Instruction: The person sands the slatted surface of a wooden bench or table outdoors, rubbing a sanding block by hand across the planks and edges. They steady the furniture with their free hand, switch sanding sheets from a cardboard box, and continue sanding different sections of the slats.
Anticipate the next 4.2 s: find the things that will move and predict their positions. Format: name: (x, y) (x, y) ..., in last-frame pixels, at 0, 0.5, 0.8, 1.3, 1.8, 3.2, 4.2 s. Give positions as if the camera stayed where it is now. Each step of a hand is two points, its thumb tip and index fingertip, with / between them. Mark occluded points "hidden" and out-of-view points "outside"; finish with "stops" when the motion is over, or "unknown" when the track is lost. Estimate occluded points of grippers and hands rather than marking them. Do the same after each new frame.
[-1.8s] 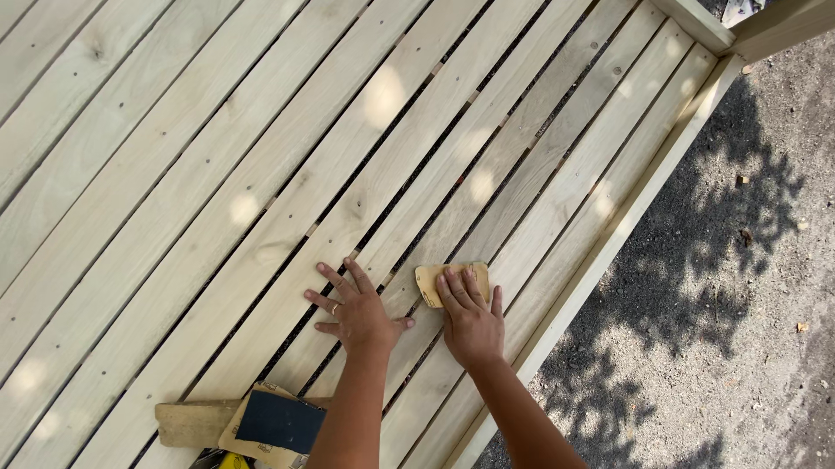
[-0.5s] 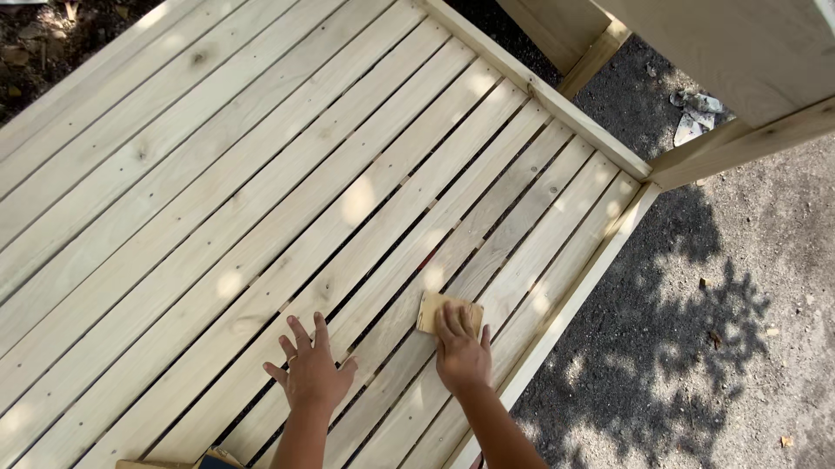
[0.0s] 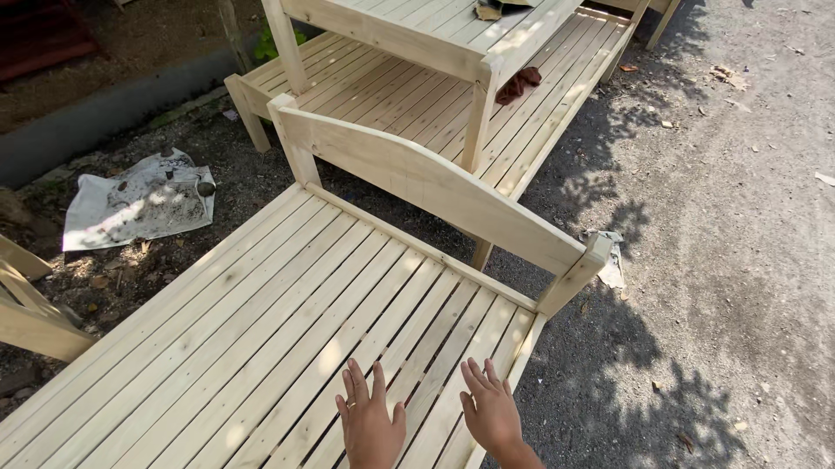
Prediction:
left hand: (397, 405)/(372, 363) (448, 406)/(425, 360) (480, 406)/(458, 354) (494, 374)/(473, 335) (527, 281)/(510, 250) (479, 427)/(441, 427) outside
right hand: (464, 394)/(465, 365) (517, 397)/(528, 360) (537, 415)/(557, 364) (564, 371)/(564, 326) (582, 265)/(591, 217) (487, 379)/(461, 364) outside

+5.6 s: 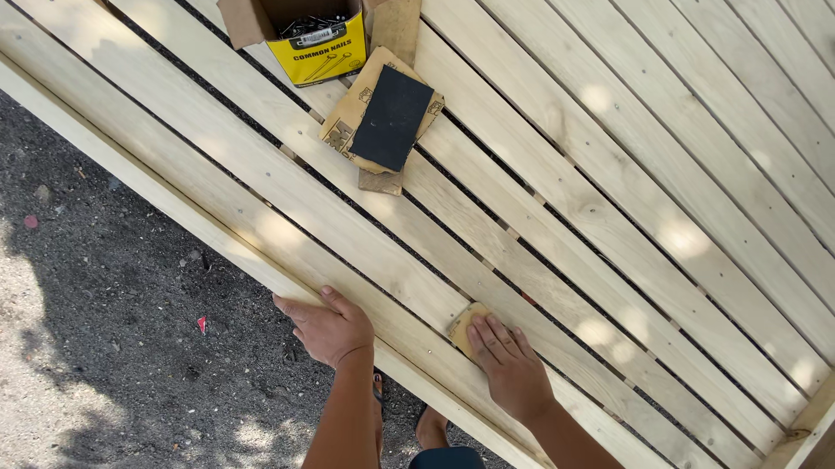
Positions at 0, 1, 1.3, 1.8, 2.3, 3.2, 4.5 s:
folded tan sandpaper: (476, 334) (388, 266) (488, 351) (527, 335) (562, 353) (493, 292) (463, 224)
left hand: (324, 283)/(270, 297) (308, 284)/(252, 298) (305, 287)/(251, 302) (303, 295)/(246, 310) (304, 312)/(249, 325) (442, 267)/(443, 231) (428, 276)/(419, 232)
right hand: (487, 355)/(470, 323) (375, 304)/(378, 260) (486, 381)/(485, 353) (523, 358)/(526, 350) (524, 352)/(532, 323) (464, 312)/(461, 283) (435, 237)/(437, 209)

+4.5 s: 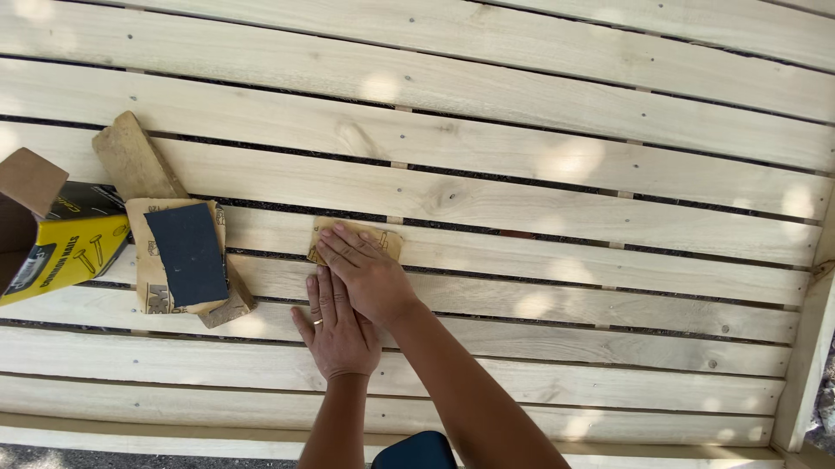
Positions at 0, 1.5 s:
folded tan sandpaper: (355, 244) (597, 223)
left hand: (365, 303)/(331, 268) (464, 197)/(456, 156)
right hand: (346, 264)/(329, 240) (585, 246)/(573, 212)

